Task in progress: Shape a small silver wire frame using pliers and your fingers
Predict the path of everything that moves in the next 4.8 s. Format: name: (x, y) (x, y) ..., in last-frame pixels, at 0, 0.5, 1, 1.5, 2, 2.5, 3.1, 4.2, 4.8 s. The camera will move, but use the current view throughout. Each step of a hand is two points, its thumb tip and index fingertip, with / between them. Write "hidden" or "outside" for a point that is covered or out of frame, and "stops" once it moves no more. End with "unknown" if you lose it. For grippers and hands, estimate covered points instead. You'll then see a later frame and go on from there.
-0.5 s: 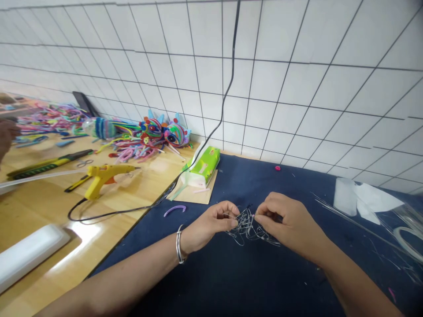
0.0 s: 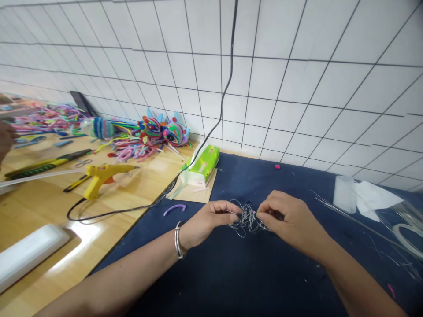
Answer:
tangled bundle of silver wire: (247, 218) (246, 220) (247, 218) (248, 216) (247, 216) (246, 217) (248, 220) (237, 207) (237, 207)
left hand: (237, 219)/(240, 213) (234, 215)/(240, 213) (237, 220)/(241, 214) (235, 214)/(240, 211) (234, 210)/(239, 210) (233, 209)/(235, 209) (236, 227)/(238, 211) (238, 222)/(232, 212) (234, 220)/(241, 217)
right hand: (264, 213)/(264, 220) (263, 214)/(264, 221) (262, 215)/(262, 221) (263, 215)/(262, 222) (263, 216)/(263, 222) (264, 216)/(263, 222) (265, 216)/(264, 222) (241, 225)/(242, 230) (247, 218)/(246, 224)

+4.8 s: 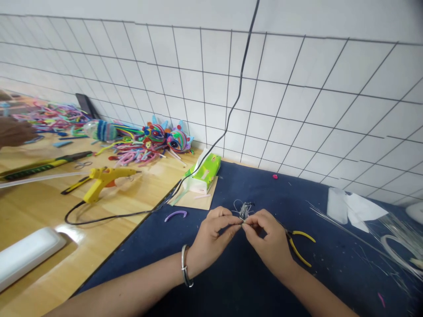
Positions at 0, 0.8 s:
right hand: (250, 225)/(249, 231) (247, 229)/(240, 229)

